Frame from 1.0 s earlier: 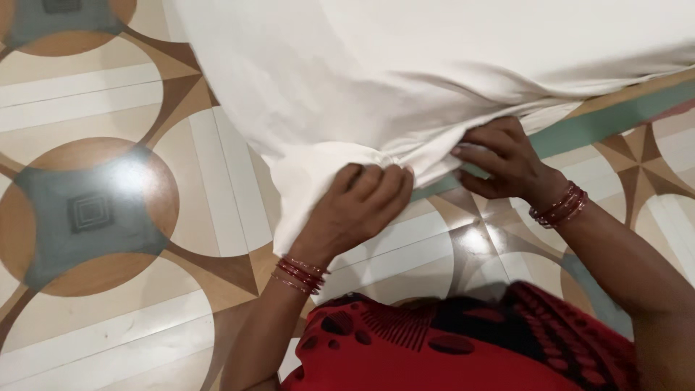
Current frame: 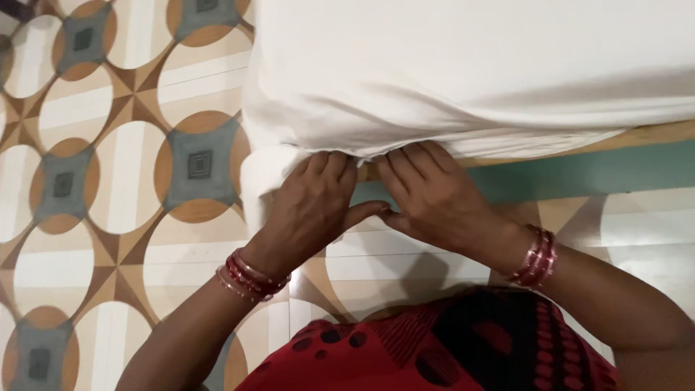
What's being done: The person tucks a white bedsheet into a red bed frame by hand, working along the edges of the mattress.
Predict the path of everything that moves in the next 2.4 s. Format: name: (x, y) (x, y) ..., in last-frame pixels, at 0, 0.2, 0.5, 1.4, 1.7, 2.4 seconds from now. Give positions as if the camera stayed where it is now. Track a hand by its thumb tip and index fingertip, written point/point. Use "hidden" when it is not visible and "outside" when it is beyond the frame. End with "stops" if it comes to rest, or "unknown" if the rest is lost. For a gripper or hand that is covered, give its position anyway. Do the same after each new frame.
white bedsheet: (445, 71) (433, 67) (427, 34) outside (452, 4) (411, 3)
left hand: (377, 208)/(347, 164) (373, 208)/(347, 169) (364, 172)/(358, 143) (326, 110)/(322, 98) (423, 166)/(436, 124) (481, 143)/(472, 92)
right hand: (375, 209)/(383, 154) (369, 199)/(375, 156) (405, 189)/(388, 156) (402, 161)/(412, 105) (492, 153)/(504, 109) (472, 143)/(488, 88)

